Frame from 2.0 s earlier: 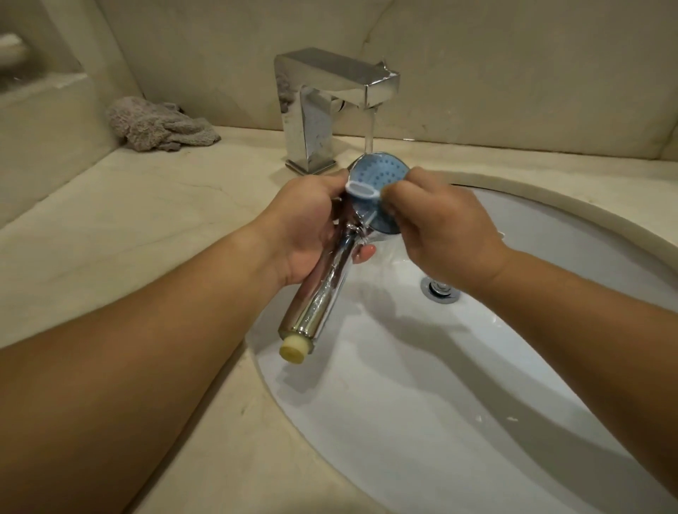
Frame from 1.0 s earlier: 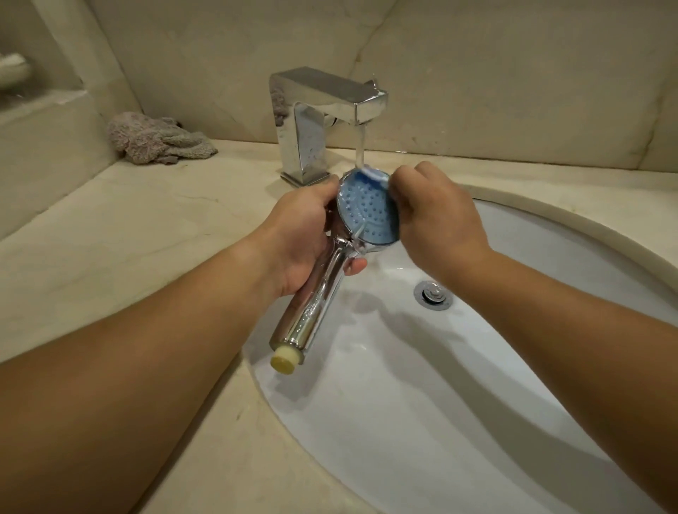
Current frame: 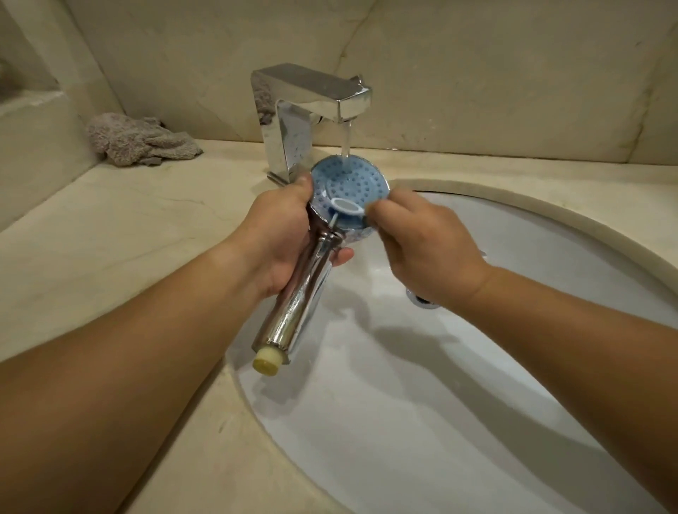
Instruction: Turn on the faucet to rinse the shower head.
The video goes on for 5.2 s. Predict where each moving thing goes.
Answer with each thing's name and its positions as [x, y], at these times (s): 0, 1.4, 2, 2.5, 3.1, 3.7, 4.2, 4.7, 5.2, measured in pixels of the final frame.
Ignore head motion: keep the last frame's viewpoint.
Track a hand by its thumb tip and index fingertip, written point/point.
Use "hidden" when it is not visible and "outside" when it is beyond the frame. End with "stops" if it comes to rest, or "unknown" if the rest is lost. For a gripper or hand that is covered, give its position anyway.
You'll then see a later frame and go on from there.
blue and white toothbrush: [355, 211] [363, 177] [367, 189] [357, 186] [359, 195] [365, 192] [383, 186] [345, 185] [360, 183]
left hand: [306, 177]/[341, 189] [324, 174]/[353, 192] [323, 185]/[349, 194] [313, 175]/[343, 189] [301, 173]/[331, 187] [294, 171]/[328, 183] [303, 167]/[331, 183] [325, 188]/[348, 191] [323, 181]/[348, 190]
right hand: [382, 220]/[376, 219] [382, 190]/[380, 194] [393, 200]/[389, 203] [383, 202]/[382, 206] [385, 208]/[380, 213] [392, 203]/[387, 208] [403, 195]/[399, 202] [367, 197]/[367, 198] [386, 196]/[381, 193]

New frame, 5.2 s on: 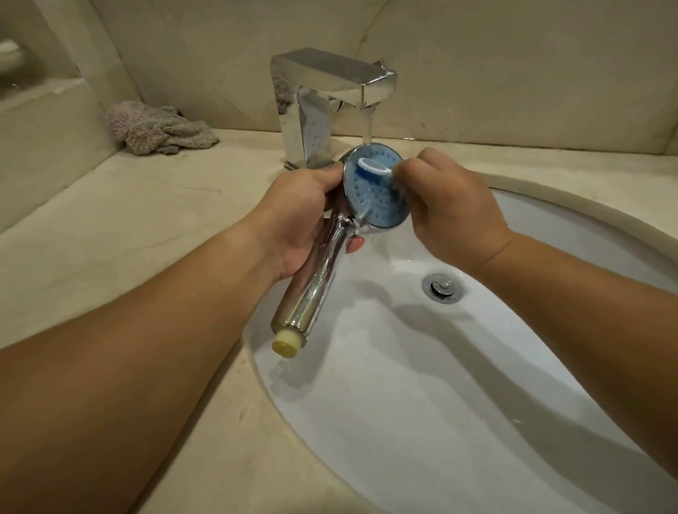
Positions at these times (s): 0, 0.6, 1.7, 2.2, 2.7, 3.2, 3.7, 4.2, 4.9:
chrome shower head with blue face: [340, 229] [337, 232] [333, 227] [330, 217] [336, 222] [337, 230] [374, 234] [382, 221] [370, 210]
blue and white toothbrush: [383, 171] [375, 206] [384, 184] [400, 179] [415, 165] [446, 273] [436, 281] stops
left hand: [342, 170]/[367, 179] [339, 171]/[365, 184] [326, 168]/[353, 180] [320, 168]/[348, 175] [329, 168]/[357, 177] [337, 170]/[361, 172] [373, 199]/[363, 168] [356, 158]/[374, 162] [339, 146]/[362, 152]
right hand: [407, 185]/[401, 183] [407, 209]/[395, 203] [407, 202]/[401, 203] [424, 198]/[417, 199] [435, 186]/[428, 190] [469, 280]/[470, 284] [363, 167]/[365, 181] [373, 151]/[384, 151] [366, 156]/[404, 130]

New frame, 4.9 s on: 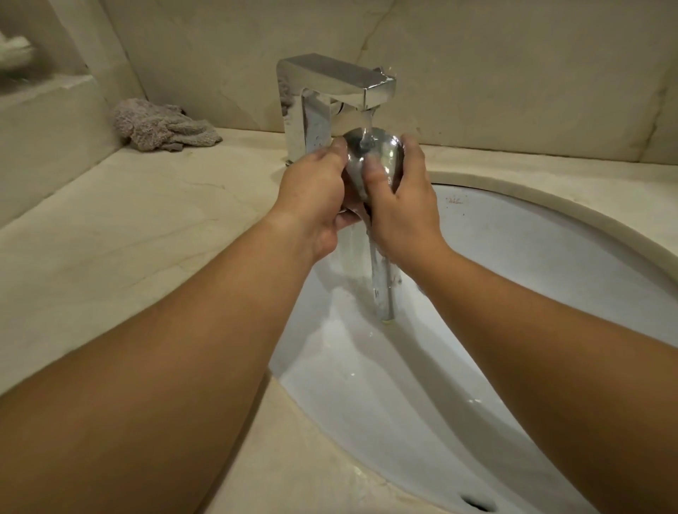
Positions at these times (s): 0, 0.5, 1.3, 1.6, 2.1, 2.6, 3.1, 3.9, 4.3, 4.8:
chrome shower head with blue face: [369, 208] [386, 226] [373, 241] [366, 240] [364, 240] [367, 237] [371, 240] [356, 241] [360, 239] [367, 243]
left hand: [341, 146]/[362, 152] [377, 176]/[382, 171] [332, 157]/[367, 171] [339, 171]/[369, 173] [345, 173]/[373, 169] [341, 173]/[375, 169] [346, 172]/[376, 168] [334, 164]/[353, 166] [338, 170]/[363, 164] [348, 174]/[378, 171]
right hand: [366, 156]/[401, 133] [384, 158]/[396, 177] [368, 174]/[385, 185] [355, 198]/[393, 160] [383, 152]/[379, 160] [355, 160]/[378, 155] [389, 140]/[382, 161] [359, 220]/[374, 153] [386, 163]/[370, 161] [365, 153]/[373, 162]

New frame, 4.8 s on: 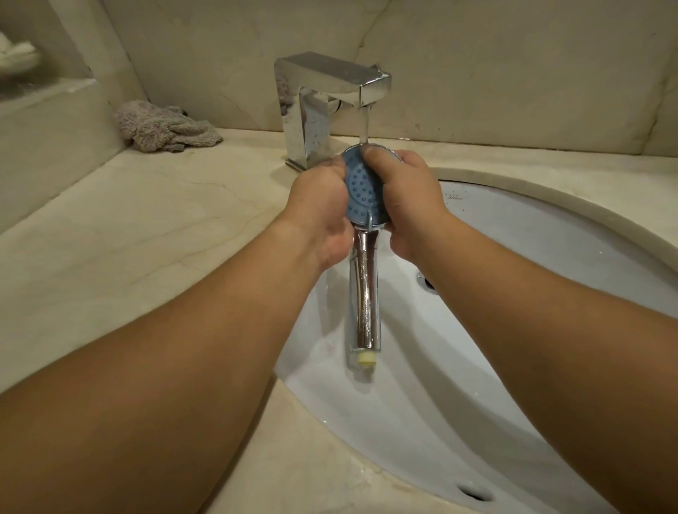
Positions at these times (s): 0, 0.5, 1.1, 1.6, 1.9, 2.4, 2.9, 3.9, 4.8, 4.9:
chrome shower head with blue face: [366, 240] [368, 235] [376, 239] [361, 239] [374, 230] [387, 233] [363, 237] [366, 231] [372, 226] [368, 224]
left hand: [346, 171]/[376, 167] [326, 160]/[366, 167] [345, 160]/[373, 167] [347, 156]/[365, 162] [345, 153]/[362, 158] [362, 168]/[389, 166] [350, 153]/[366, 159] [337, 156]/[359, 157] [360, 152]/[373, 157] [371, 160]/[382, 168]
right hand: [362, 150]/[370, 158] [339, 207]/[381, 156] [357, 146]/[382, 163] [381, 182]/[373, 153] [388, 160]/[376, 160] [370, 132]/[386, 164] [390, 164]/[376, 175] [381, 181]/[367, 171] [400, 120]/[391, 157] [408, 123]/[390, 151]

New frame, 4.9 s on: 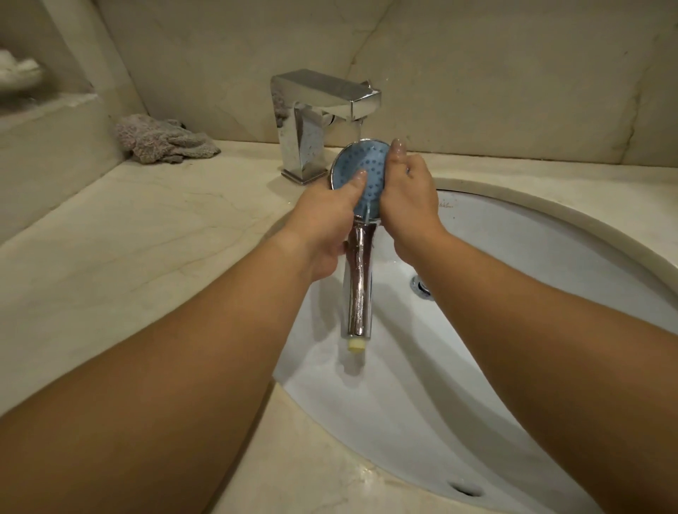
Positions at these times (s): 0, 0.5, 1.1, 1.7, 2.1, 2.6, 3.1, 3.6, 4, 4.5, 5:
chrome shower head with blue face: [361, 232] [359, 234] [405, 214] [355, 259] [361, 253] stops
left hand: [363, 171]/[374, 178] [339, 165]/[372, 179] [359, 220]/[342, 213] [384, 179]/[375, 172] [367, 179]/[369, 152] [366, 177]/[366, 150] [366, 175]/[365, 147] [365, 175]/[363, 147] [364, 176]/[360, 148] [365, 175]/[363, 148] [362, 176]/[354, 151]
right hand: [398, 135]/[382, 162] [357, 158]/[381, 147] [452, 201]/[458, 198] [349, 236]/[355, 218] [351, 220]/[356, 202] [354, 220]/[359, 202] [352, 222]/[360, 199] [354, 226]/[358, 199] [355, 214]/[358, 196] stops

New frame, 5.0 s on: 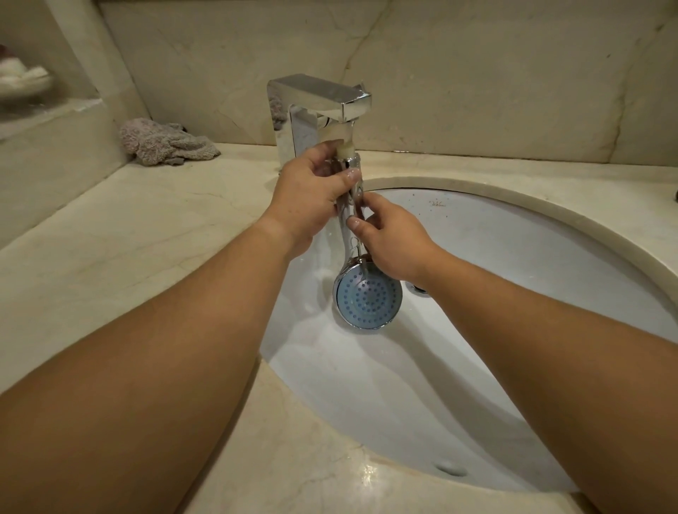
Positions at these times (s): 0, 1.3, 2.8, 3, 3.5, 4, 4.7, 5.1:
chrome shower head with blue face: [356, 247] [368, 261] [353, 240] [352, 245] [361, 246] stops
blue and white toothbrush: hidden hidden [458, 297] [448, 284] [413, 178] [393, 187] [376, 196] [374, 198]
left hand: [355, 176]/[348, 152] [360, 171]/[353, 162] [367, 216]/[364, 197] [362, 217]/[357, 208] [359, 187]/[365, 207] [346, 174]/[366, 196] [350, 182]/[373, 194] [342, 181]/[370, 195]
right hand: [350, 213]/[350, 199] [352, 246]/[352, 219] [461, 303]/[478, 302] [462, 310]/[471, 304] [417, 182]/[424, 205] [400, 194]/[409, 211] [389, 205]/[395, 209] [389, 208]/[393, 211]

